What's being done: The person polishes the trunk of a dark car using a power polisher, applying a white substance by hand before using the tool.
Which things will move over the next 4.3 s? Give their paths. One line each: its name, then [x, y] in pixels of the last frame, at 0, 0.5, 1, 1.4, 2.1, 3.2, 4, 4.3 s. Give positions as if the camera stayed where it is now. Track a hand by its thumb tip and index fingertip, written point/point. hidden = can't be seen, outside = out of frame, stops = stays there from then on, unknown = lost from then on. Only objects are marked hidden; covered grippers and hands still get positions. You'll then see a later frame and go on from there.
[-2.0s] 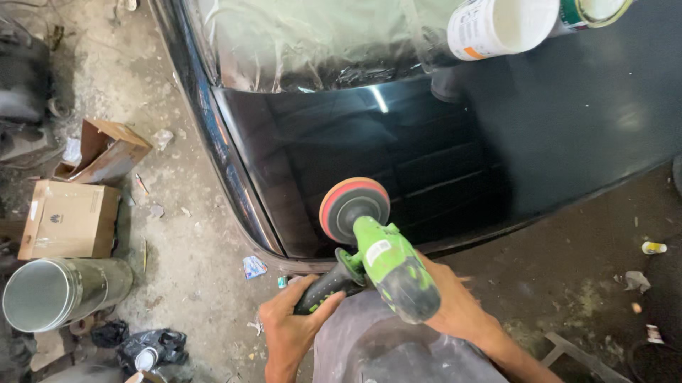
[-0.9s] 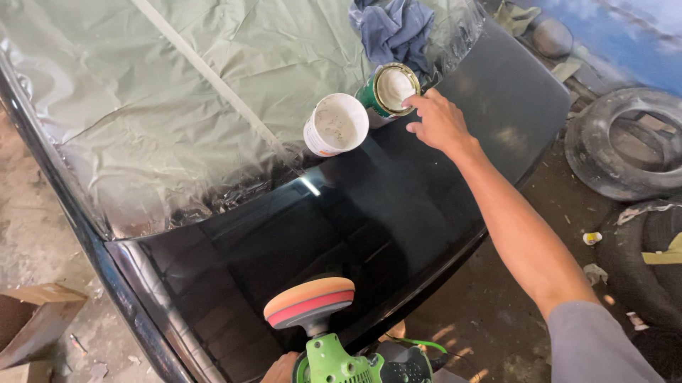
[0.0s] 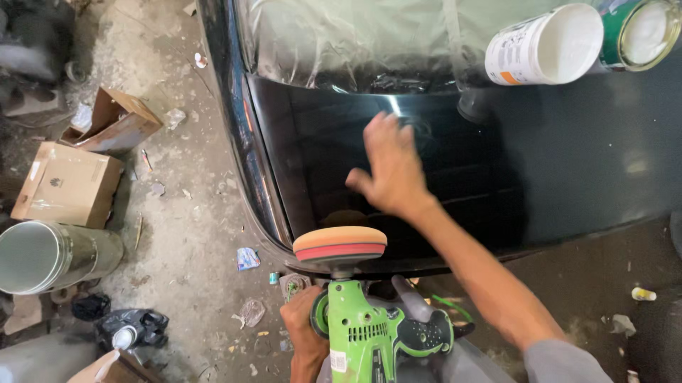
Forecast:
green power polisher: [354, 317] [346, 314] [348, 307] [374, 296] [428, 254] [472, 176] [369, 177] [445, 181]
left hand: [340, 304]/[326, 305] [332, 300]/[318, 302] [338, 299]/[325, 300] [368, 290]/[353, 284] [404, 269]/[393, 266] [445, 208]/[425, 194] [329, 210]/[310, 207] [403, 213]/[380, 201]
right hand: [349, 179]/[375, 126] [353, 206]/[361, 150] [382, 149]/[430, 106] [417, 219]/[435, 182] [448, 338]/[461, 262] [499, 217]/[513, 194] [409, 232]/[414, 192] [484, 236]/[497, 204]

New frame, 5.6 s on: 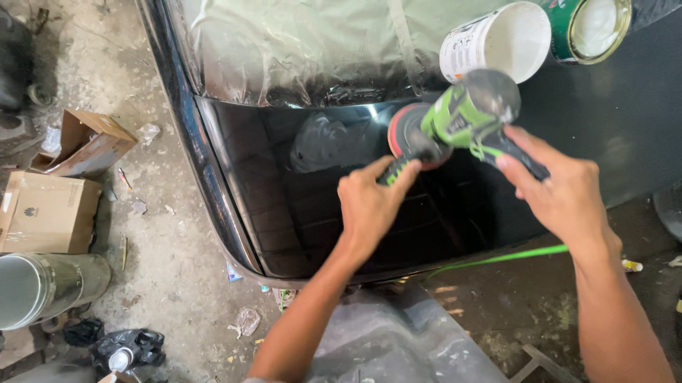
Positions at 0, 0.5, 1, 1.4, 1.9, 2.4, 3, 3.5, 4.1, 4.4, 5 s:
green power polisher: [450, 121] [470, 150] [464, 121] [477, 189] [488, 261] [409, 291] [414, 280] [456, 221] [443, 145] [439, 139] [441, 119]
left hand: [417, 163]/[394, 153] [434, 198]/[417, 190] [429, 164]/[407, 155] [443, 237]/[428, 226] [448, 301]/[432, 279] [367, 337]/[348, 313] [377, 333]/[360, 314] [423, 270]/[409, 260] [411, 192]/[393, 184] [409, 190]/[392, 184] [410, 165]/[389, 158]
right hand: [502, 160]/[510, 126] [523, 195]/[532, 163] [513, 163]/[522, 130] [527, 240]/[540, 206] [531, 317]/[552, 296] [448, 354]/[461, 325] [456, 345]/[469, 313] [510, 271]/[526, 239] [494, 186]/[504, 153] [494, 180]/[501, 146] [491, 153]/[500, 122]

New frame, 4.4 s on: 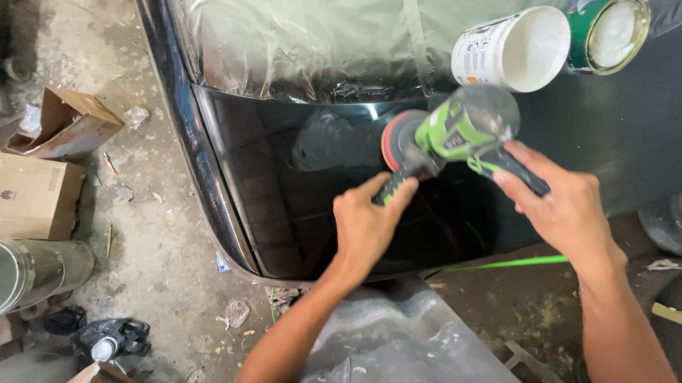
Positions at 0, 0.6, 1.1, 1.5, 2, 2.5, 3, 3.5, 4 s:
green power polisher: [445, 132] [449, 111] [471, 183] [433, 123] [437, 119] [334, 113] [330, 123] [414, 144] [279, 172]
left hand: [413, 183]/[395, 176] [415, 157]/[393, 149] [437, 234]/[420, 218] [401, 177]/[389, 170] [399, 162]/[376, 152] [303, 160]/[287, 154] [301, 175]/[286, 168] [376, 185]/[358, 176] [252, 222]/[237, 214]
right hand: [499, 177]/[508, 143] [498, 149]/[509, 117] [525, 233]/[539, 201] [487, 163]/[496, 130] [480, 164]/[490, 135] [382, 148]/[389, 115] [378, 163]/[386, 130] [455, 191]/[467, 162] [324, 211]/[329, 175]

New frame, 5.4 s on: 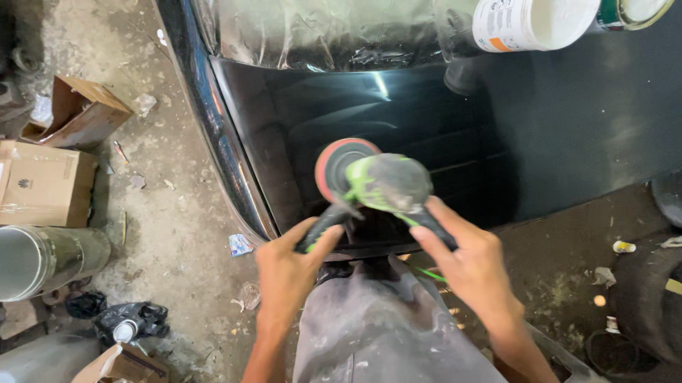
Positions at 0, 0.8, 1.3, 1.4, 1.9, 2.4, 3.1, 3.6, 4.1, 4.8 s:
green power polisher: [371, 181] [316, 162] [337, 156] [369, 154] [465, 151] [293, 158] [399, 136] [474, 126] [361, 109] [358, 102]
left hand: [336, 231]/[319, 219] [284, 212]/[265, 209] [298, 199]/[276, 199] [327, 193]/[303, 191] [414, 183]/[393, 164] [255, 204]/[236, 197] [354, 176]/[325, 166] [426, 161]/[399, 152] [322, 158]/[299, 152] [319, 150]/[294, 147]
right hand: [418, 230]/[431, 195] [367, 212]/[374, 170] [386, 204]/[389, 165] [416, 204]/[423, 164] [501, 208]/[515, 178] [341, 202]/[345, 166] [439, 192]/[450, 155] [503, 182]/[520, 156] [404, 158]/[414, 126] [402, 146]/[410, 113]

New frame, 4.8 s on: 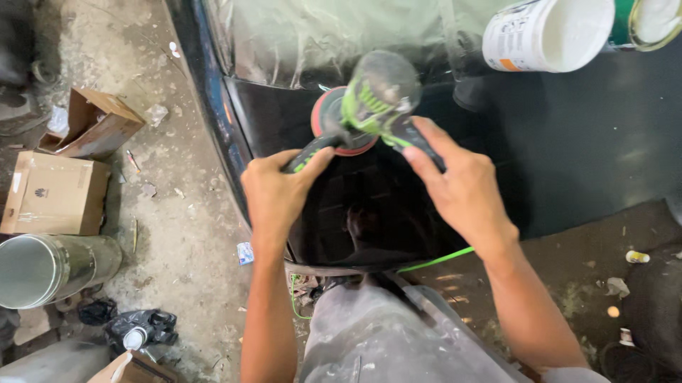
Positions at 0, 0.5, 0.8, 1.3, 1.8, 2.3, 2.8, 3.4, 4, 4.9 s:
green power polisher: [367, 106] [422, 108] [309, 111] [216, 103] [224, 103] [221, 99] [228, 97] [281, 200] [246, 130] [328, 242]
left hand: [327, 153]/[302, 150] [378, 147]/[353, 142] [282, 162]/[264, 164] [210, 157]/[203, 166] [209, 137]/[201, 169] [208, 138]/[202, 164] [210, 137]/[206, 164] [269, 249]/[258, 250] [240, 179]/[230, 189] [326, 298]/[310, 298]
right hand: [409, 149]/[417, 117] [459, 158]/[470, 128] [355, 147]/[360, 113] [262, 122]/[260, 89] [266, 106]/[268, 76] [266, 105]/[267, 76] [270, 101]/[270, 71] [342, 221]/[336, 183] [291, 146]/[290, 112] [385, 270]/[370, 233]

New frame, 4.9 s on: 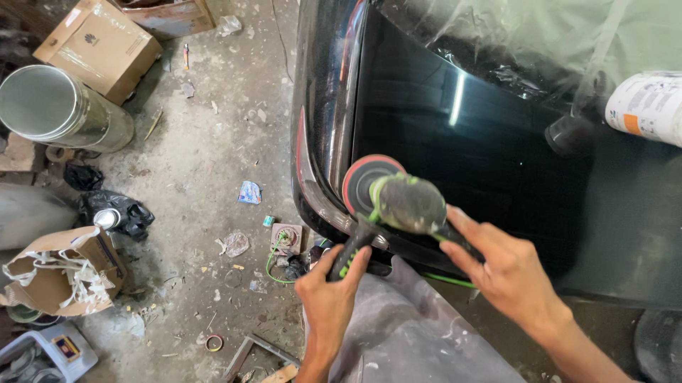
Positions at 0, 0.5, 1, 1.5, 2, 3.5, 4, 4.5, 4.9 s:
green power polisher: [394, 199] [393, 202] [373, 168] [424, 258] [438, 267] [471, 261] [390, 232] [416, 227] [494, 251]
left hand: [363, 251]/[342, 245] [360, 253]/[340, 244] [344, 219]/[327, 216] [378, 296]/[361, 280] [384, 294]/[368, 271] [419, 285]/[403, 265] [329, 261]/[315, 244] [349, 256]/[330, 243] [437, 272]/[415, 259]
right hand: [445, 249]/[451, 207] [443, 252]/[450, 208] [424, 211]/[428, 167] [463, 325]/[482, 290] [457, 342]/[478, 313] [489, 332]/[498, 308] [418, 298]/[441, 262] [460, 310]/[482, 267] [521, 335]/[544, 301]

